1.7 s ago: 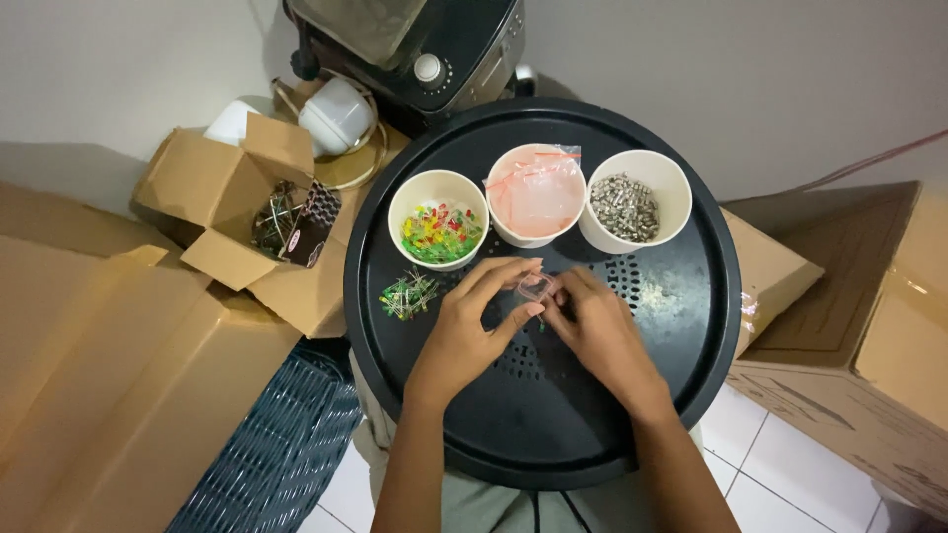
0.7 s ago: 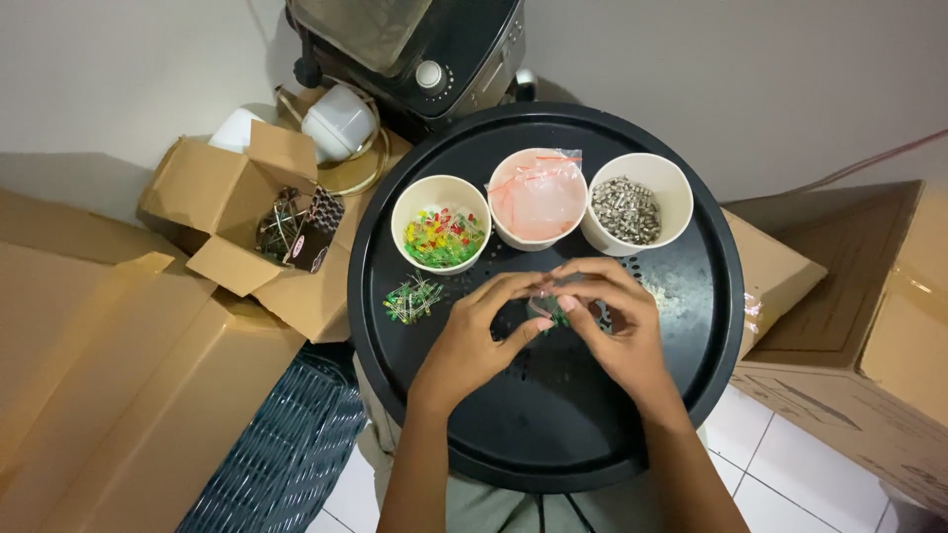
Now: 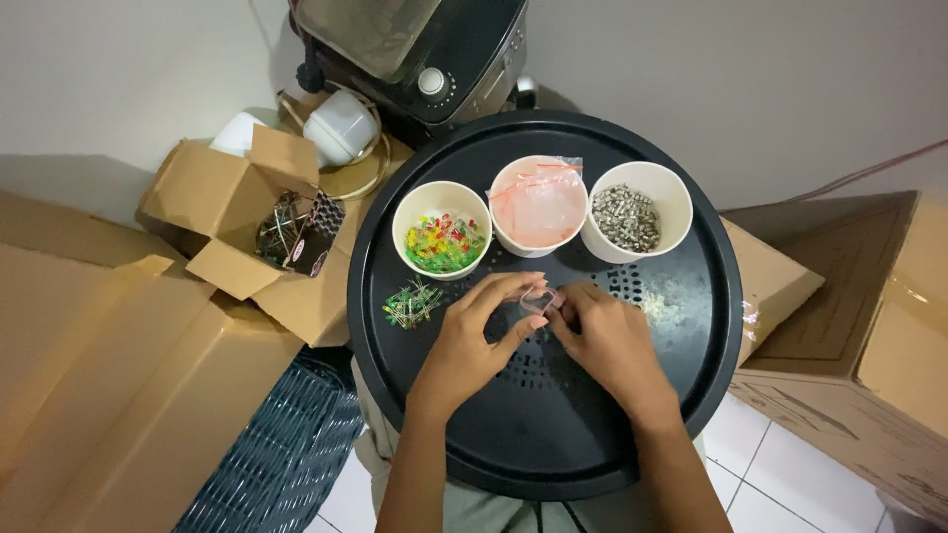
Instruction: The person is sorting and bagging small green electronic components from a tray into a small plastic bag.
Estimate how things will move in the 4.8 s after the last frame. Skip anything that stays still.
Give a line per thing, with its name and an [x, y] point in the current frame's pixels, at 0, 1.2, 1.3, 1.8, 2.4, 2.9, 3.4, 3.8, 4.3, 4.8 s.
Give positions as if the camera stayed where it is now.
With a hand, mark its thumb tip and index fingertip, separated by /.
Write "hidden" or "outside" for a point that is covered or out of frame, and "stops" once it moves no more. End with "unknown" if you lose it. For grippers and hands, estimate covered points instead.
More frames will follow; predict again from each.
right hand: [553, 310]/[564, 310] [548, 317]/[551, 307] [551, 313]/[556, 304] [569, 293]/[579, 286] [548, 305]/[543, 297] [548, 325]/[554, 319] [545, 324]/[553, 328] [554, 314]/[551, 312] [553, 312]/[547, 310] [559, 300]/[564, 289]

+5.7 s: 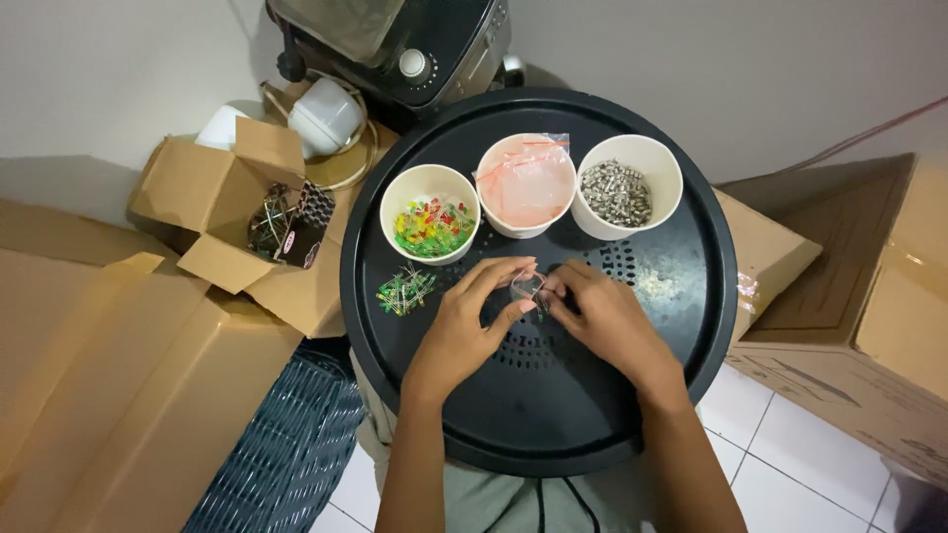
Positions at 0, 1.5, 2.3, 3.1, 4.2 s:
right hand: [547, 300]/[547, 295] [555, 275]/[543, 263] [539, 301]/[558, 308] [563, 272]/[552, 249] [538, 307]/[553, 300]

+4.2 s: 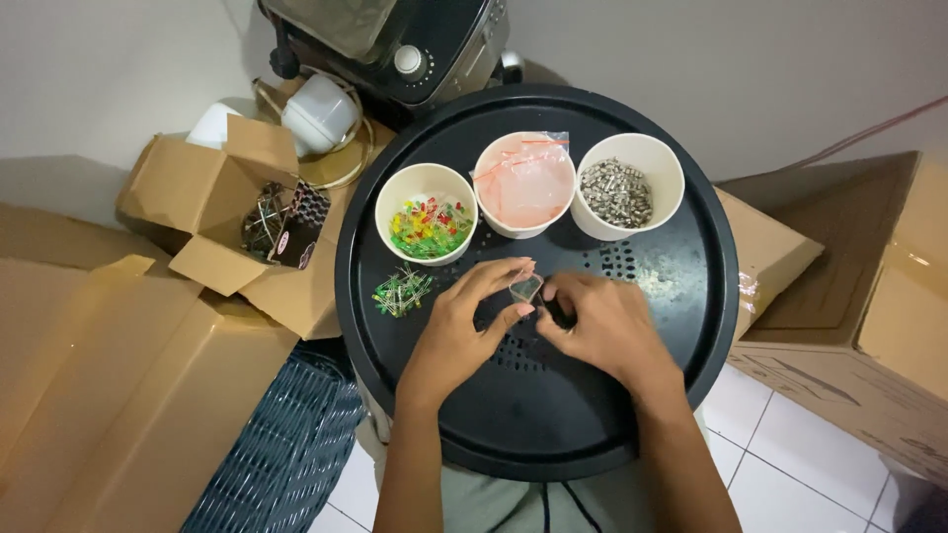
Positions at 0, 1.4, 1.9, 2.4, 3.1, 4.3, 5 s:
small clear zip bag: [526, 289] [524, 285] [532, 293] [533, 295] [540, 303] [545, 308] [541, 312]
left hand: [530, 305]/[530, 257] [531, 300]/[530, 254] [539, 311]/[540, 267] [535, 314]/[535, 268] [542, 325]/[542, 279] [557, 348]/[552, 281] [558, 341]/[553, 261]
right hand: [537, 309]/[552, 301] [532, 304]/[541, 296] [558, 275]/[565, 266] [544, 298]/[547, 259] [558, 277]/[547, 265] [564, 282]/[572, 289] [556, 292]/[564, 299]

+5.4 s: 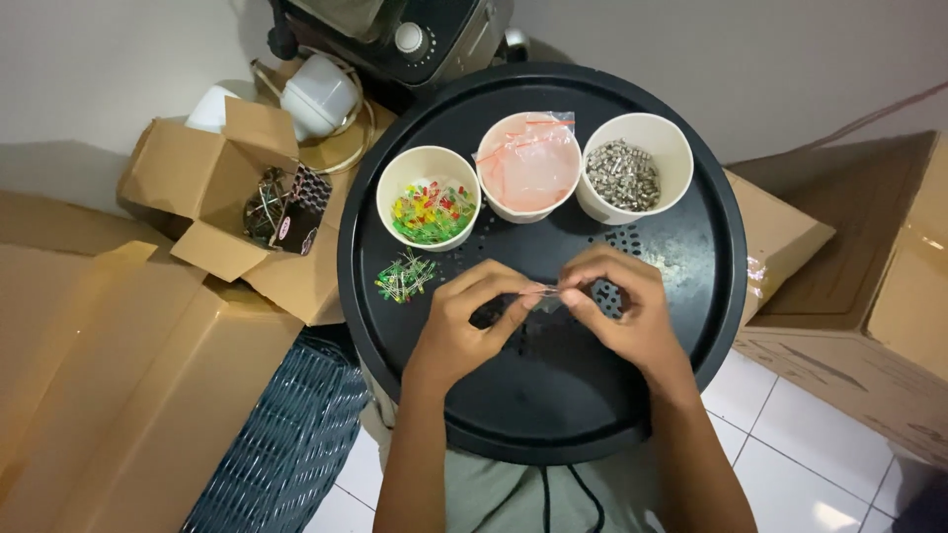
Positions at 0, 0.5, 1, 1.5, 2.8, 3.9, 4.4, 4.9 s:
left hand: [542, 294]/[547, 290] [532, 294]/[534, 289] [530, 288]/[527, 284] [536, 292]/[535, 290] [540, 303]/[537, 308] [542, 303]/[530, 301] [543, 316]/[529, 291] [542, 319]/[525, 280]
right hand: [555, 285]/[561, 288] [562, 288]/[563, 286] [555, 290]/[556, 288] [544, 293]/[544, 295] [548, 289]/[552, 304] [568, 295]/[581, 282] [555, 325]/[561, 296] [556, 313]/[559, 294]

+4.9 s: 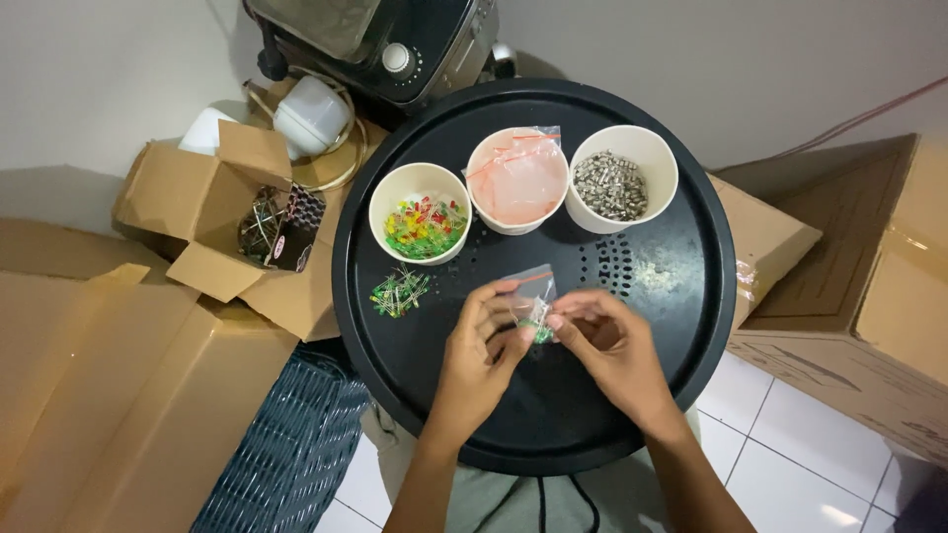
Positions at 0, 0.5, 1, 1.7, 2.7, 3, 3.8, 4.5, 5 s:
small clear zip bag: [533, 303] [546, 318] [546, 321] [549, 298] [587, 247] [587, 246] [586, 251] [581, 253] [584, 245]
left hand: [534, 328]/[517, 289] [539, 338]/[532, 302] [528, 345]/[536, 297] [532, 332]/[537, 288] [584, 266]/[589, 229] [586, 253]/[594, 225] [586, 263]/[592, 236] [589, 265]/[589, 236] [597, 257]/[595, 225]
right hand: [548, 322]/[551, 302] [547, 339]/[545, 313] [556, 341]/[547, 318] [560, 326]/[561, 300] [616, 255]/[610, 243] [612, 250]/[603, 238] [611, 251]/[601, 234] [610, 255]/[600, 233] [617, 244]/[610, 226]

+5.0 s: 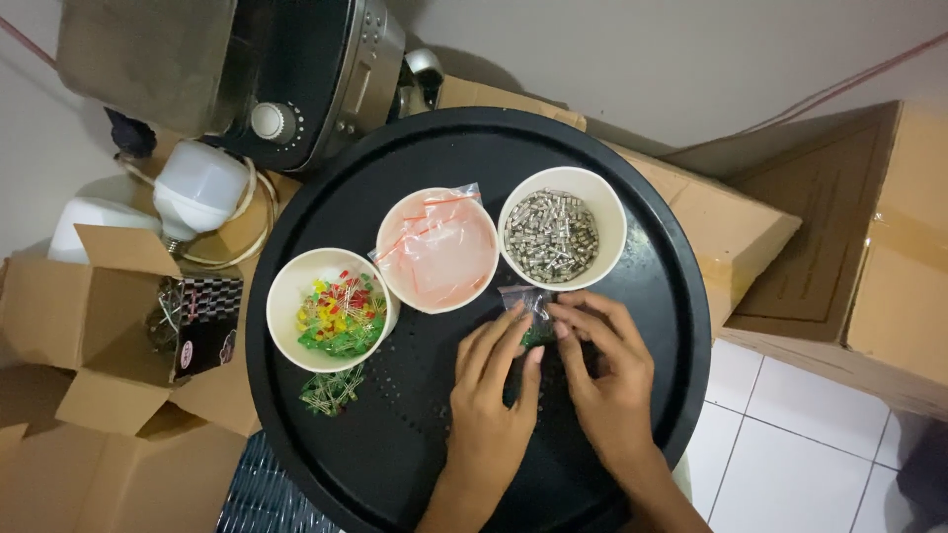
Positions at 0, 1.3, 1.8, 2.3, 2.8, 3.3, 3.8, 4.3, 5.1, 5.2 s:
small bunch of green LEDs: hidden hidden hidden hidden [302, 412] [304, 409] [300, 410] [310, 429] [493, 395] [493, 390]
left hand: [538, 351]/[530, 314] [310, 432]/[301, 401] [306, 425]/[288, 388] [315, 424]/[303, 388] [306, 431]/[301, 405] [300, 427]/[286, 401] [299, 423]/[296, 406] [289, 455]/[303, 432] [490, 407]/[491, 397] [492, 403]/[491, 389]
right hand: [562, 327]/[551, 305] [314, 424]/[290, 406] [349, 409]/[326, 385] [344, 408]/[330, 397] [323, 419]/[309, 410] [328, 408]/[322, 397] [321, 408]/[312, 398] [327, 435]/[322, 397] [498, 409]/[496, 375] [503, 402]/[499, 372]

